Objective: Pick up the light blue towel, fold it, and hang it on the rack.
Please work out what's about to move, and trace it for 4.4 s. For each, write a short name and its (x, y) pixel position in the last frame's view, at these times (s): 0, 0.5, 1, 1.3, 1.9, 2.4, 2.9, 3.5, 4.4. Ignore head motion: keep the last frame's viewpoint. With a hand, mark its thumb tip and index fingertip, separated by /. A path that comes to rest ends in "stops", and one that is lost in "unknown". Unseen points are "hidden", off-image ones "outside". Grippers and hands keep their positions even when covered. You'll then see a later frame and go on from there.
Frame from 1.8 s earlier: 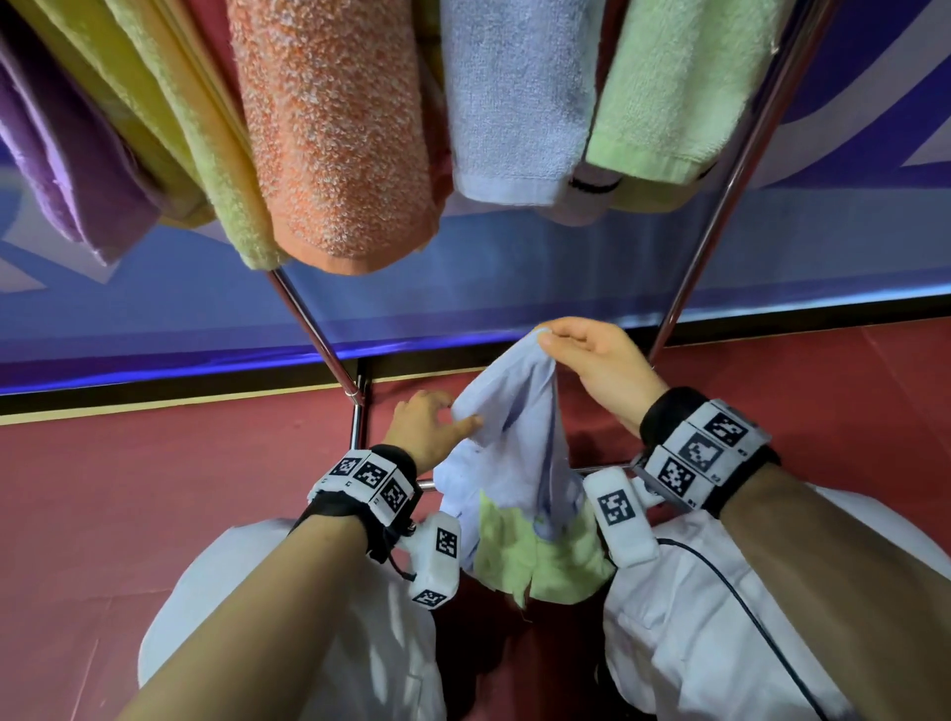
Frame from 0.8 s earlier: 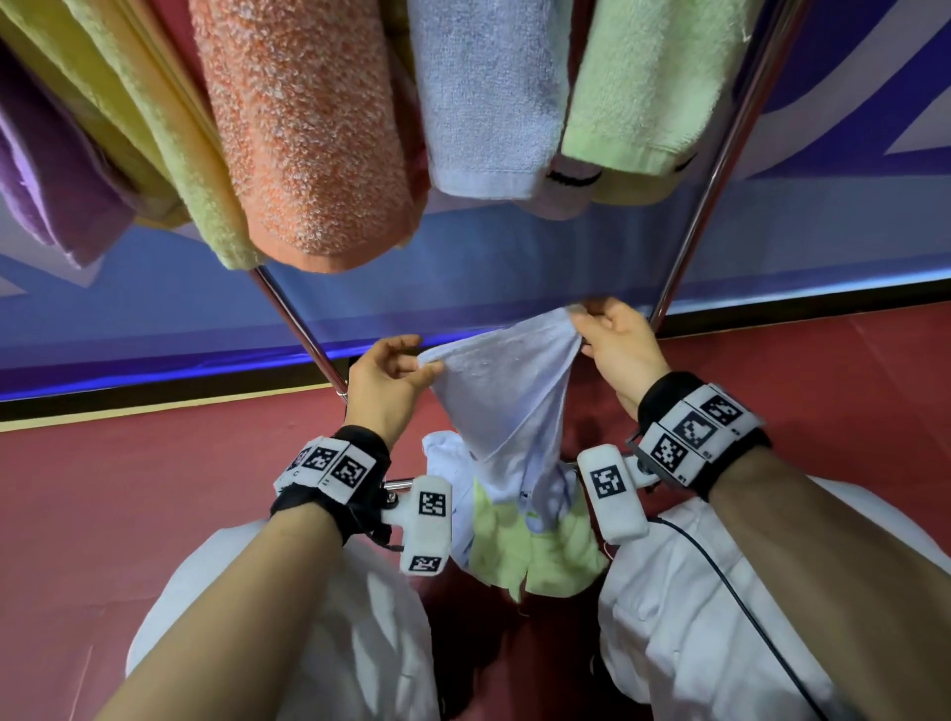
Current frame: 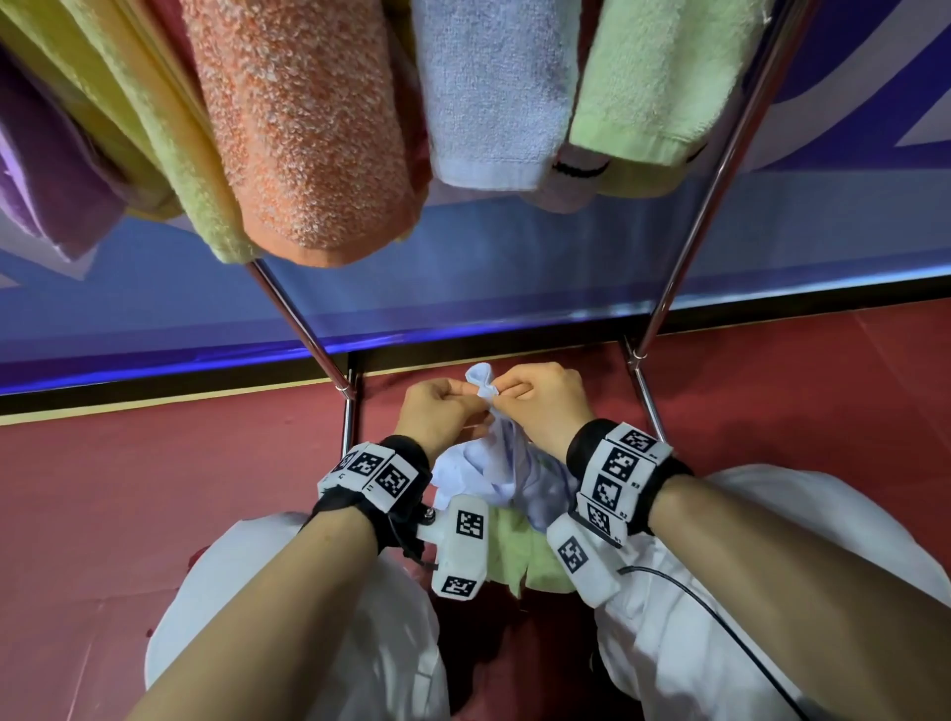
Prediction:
light blue towel with striped end: (508, 461) (508, 459) (506, 451) (517, 441) (559, 453) (548, 482) (502, 445) (503, 342) (593, 227)
left hand: (489, 399)/(484, 400) (471, 387)/(479, 382) (469, 403)/(464, 389) (484, 332)/(479, 336) (505, 124)/(492, 155) outside outside (466, 304)/(470, 262) (526, 397)/(495, 374)
right hand: (494, 393)/(491, 395) (493, 402)/(499, 395) (513, 391)/(496, 378) (551, 323)/(544, 305) (661, 119)/(650, 76) outside outside unknown

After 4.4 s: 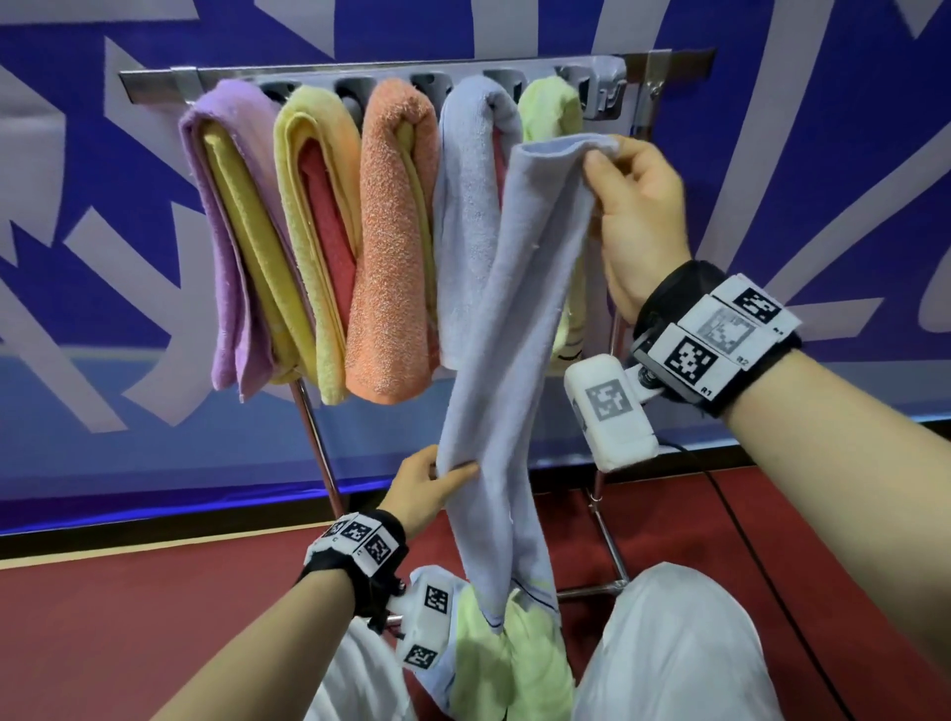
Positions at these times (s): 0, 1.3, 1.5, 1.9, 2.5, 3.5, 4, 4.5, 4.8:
light blue towel with striped end: (498, 384) (461, 367) (482, 385) (471, 378) (479, 400) (503, 418) (504, 418) (498, 420) (496, 419)
left hand: (483, 465)/(469, 464) (455, 426)/(441, 407) (495, 420)/(469, 410) (480, 420)/(468, 414) (448, 444)/(466, 428) (477, 444)/(475, 426) (486, 461)/(488, 446) (475, 453)/(482, 447) (479, 454)/(473, 454)
right hand: (586, 157)/(587, 147) (477, 158)/(485, 116) (474, 167)/(479, 140) (488, 195)/(484, 182) (500, 201)/(496, 188) (509, 243)/(504, 231) (514, 232)/(515, 224) stops

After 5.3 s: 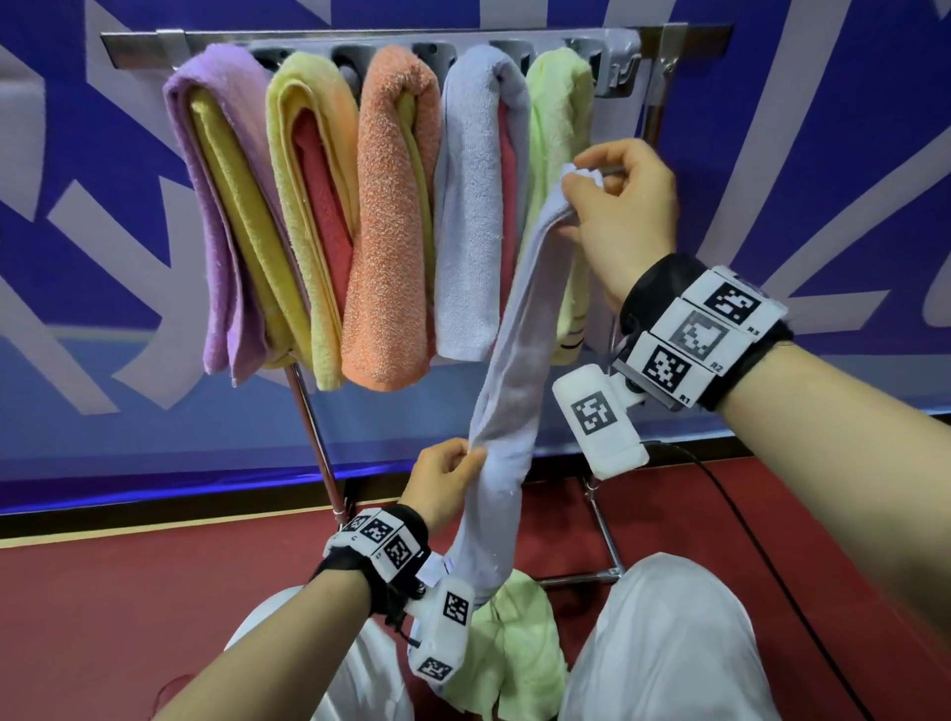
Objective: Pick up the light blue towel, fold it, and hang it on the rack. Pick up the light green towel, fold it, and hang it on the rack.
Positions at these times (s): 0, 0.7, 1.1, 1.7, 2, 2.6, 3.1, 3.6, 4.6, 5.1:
light blue towel with striped end: (510, 401) (492, 422) (533, 295) (539, 188) (529, 216) (527, 239) (537, 228) (536, 317) stops
left hand: (483, 455)/(479, 474) (515, 347)/(484, 393) (513, 229)/(502, 277) outside/(557, 3) (543, 12)/(534, 35) (525, 90)/(530, 55) (578, 26)/(581, 12) (471, 265)/(461, 292) (416, 516)/(425, 520) unknown
right hand: (571, 178)/(575, 164) (500, 364)/(490, 382) (547, 205)/(532, 224) outside/(640, 33) (589, 19)/(591, 61) (576, 62)/(583, 88) (613, 8)/(615, 9) (496, 226)/(509, 264) (502, 543)/(497, 542) unknown

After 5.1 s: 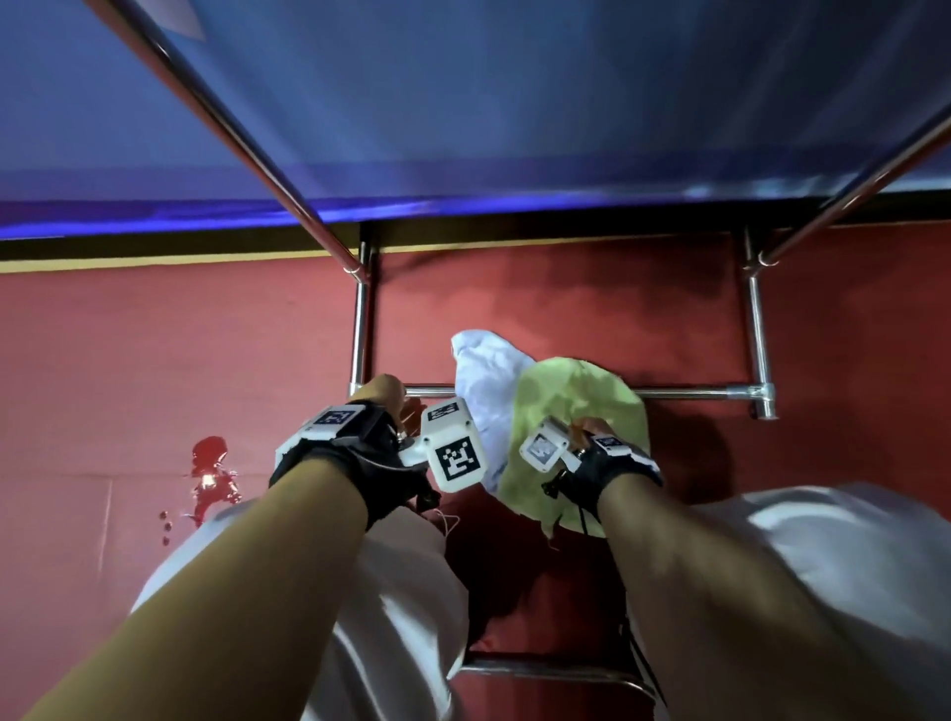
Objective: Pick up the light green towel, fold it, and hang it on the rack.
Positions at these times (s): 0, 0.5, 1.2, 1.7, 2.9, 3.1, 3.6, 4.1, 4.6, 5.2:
light green towel: (572, 416) (574, 428) (542, 372) (575, 395) (575, 410) (590, 423) (575, 380) (583, 342) (584, 377) (585, 409)

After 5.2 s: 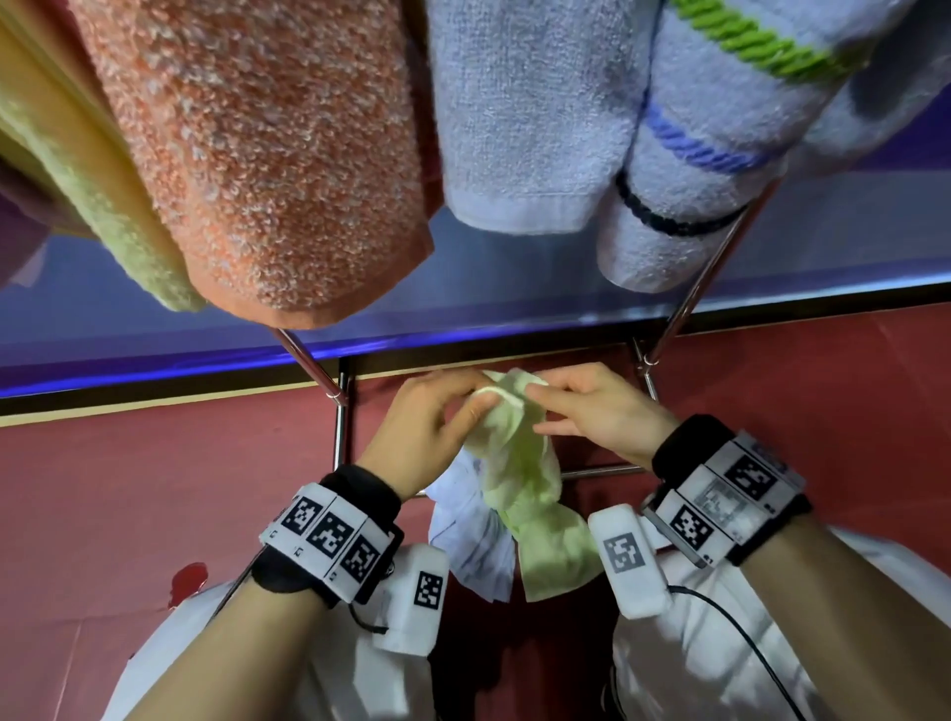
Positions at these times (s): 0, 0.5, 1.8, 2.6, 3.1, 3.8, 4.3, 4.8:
light green towel: (528, 483) (521, 487) (533, 491) (532, 501) (539, 510) outside hidden hidden
left hand: (495, 395)/(498, 400) (499, 386)/(492, 400) (487, 384)/(478, 378) (503, 399)/(493, 402) (506, 430)/(485, 361) unknown
right hand: (525, 388)/(506, 388) (511, 394)/(484, 382) (527, 395)/(527, 384) (516, 405)/(506, 390) (526, 410)/(511, 399) unknown

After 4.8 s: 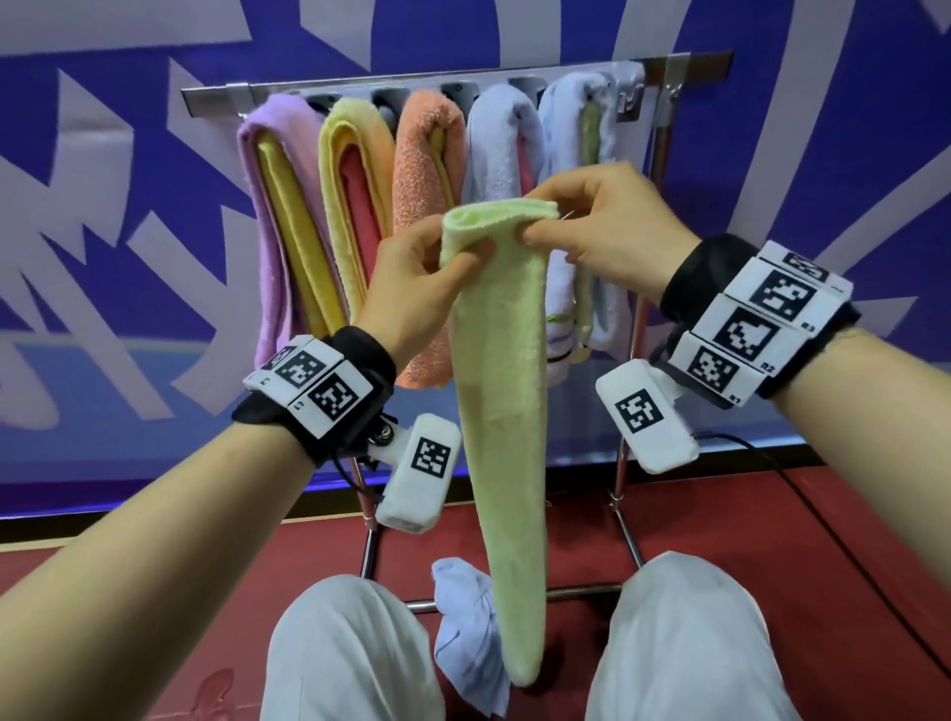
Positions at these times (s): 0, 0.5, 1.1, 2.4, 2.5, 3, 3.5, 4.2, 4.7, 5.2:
light green towel: (504, 424) (490, 431) (511, 304) (519, 360) (519, 367) (521, 371) (530, 397) (524, 379) (528, 376) (556, 346)
left hand: (486, 247)/(493, 227) (491, 302)/(482, 267) (531, 459)/(523, 434) (506, 379)/(497, 389) (495, 379)/(485, 394) (520, 395)/(498, 364) (495, 406)/(517, 381) (514, 397)/(509, 397) (530, 418)/(514, 418) (526, 442)/(517, 452)
right hand: (521, 234)/(513, 223) (515, 254)/(499, 240) (540, 27)/(524, 26) (521, 139)/(545, 136) (522, 145)/(545, 142) (509, 156)/(532, 151) (532, 182)/(555, 180) (528, 158)/(551, 152) (543, 149)/(567, 147) (605, 97)/(588, 87)

